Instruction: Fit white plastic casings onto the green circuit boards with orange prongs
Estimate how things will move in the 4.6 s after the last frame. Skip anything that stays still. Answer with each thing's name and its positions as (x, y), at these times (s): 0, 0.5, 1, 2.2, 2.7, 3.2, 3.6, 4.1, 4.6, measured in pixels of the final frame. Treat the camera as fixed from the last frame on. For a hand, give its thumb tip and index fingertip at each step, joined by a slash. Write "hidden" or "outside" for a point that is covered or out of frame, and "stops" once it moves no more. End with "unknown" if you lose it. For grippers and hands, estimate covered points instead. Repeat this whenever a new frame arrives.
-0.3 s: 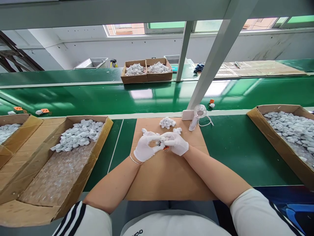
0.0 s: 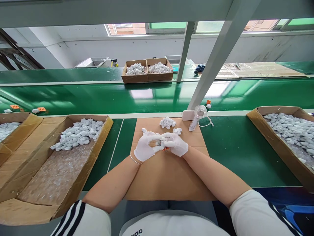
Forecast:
white plastic casing: (162, 142) (161, 141) (162, 145) (161, 145) (160, 147) (159, 147) (158, 148) (160, 152) (159, 149)
left hand: (164, 145)/(164, 140) (161, 143)/(160, 138) (165, 149)/(164, 146) (164, 148)/(164, 143) (167, 149)/(164, 143) (167, 150)/(165, 141) (167, 150)/(162, 147) unknown
right hand: (163, 144)/(160, 141) (163, 141)/(160, 141) (162, 150)/(162, 147) (161, 146)/(159, 145) (160, 145)/(158, 149) (159, 147)/(161, 150) (159, 152)/(157, 149) (160, 157)/(163, 155) (158, 148)/(163, 151)

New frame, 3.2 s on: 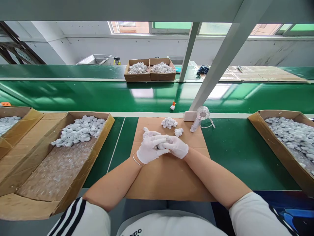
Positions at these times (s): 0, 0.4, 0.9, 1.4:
left hand: (169, 150)/(167, 140) (168, 150)/(164, 147) unknown
right hand: (161, 146)/(163, 149) (161, 151)/(159, 149) (161, 157)/(164, 155) (160, 148)/(165, 150)

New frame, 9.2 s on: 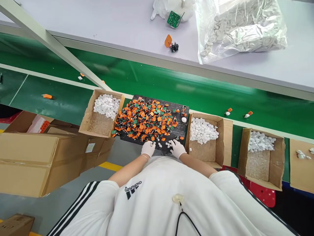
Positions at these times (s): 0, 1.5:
right hand: (172, 150)/(171, 141) (179, 140)/(178, 139)

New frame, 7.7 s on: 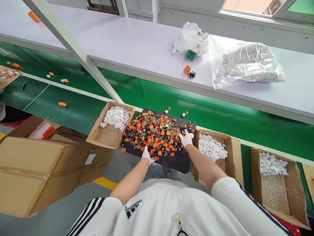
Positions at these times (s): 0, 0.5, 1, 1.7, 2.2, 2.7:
handful of orange-pronged circuit boards: (166, 143) (167, 145) (168, 144) (176, 141) (219, 135) outside
right hand: (180, 134)/(185, 130) (175, 135)/(177, 132) (173, 138)/(175, 135) (178, 138)/(176, 132) (229, 137)/(229, 130) outside

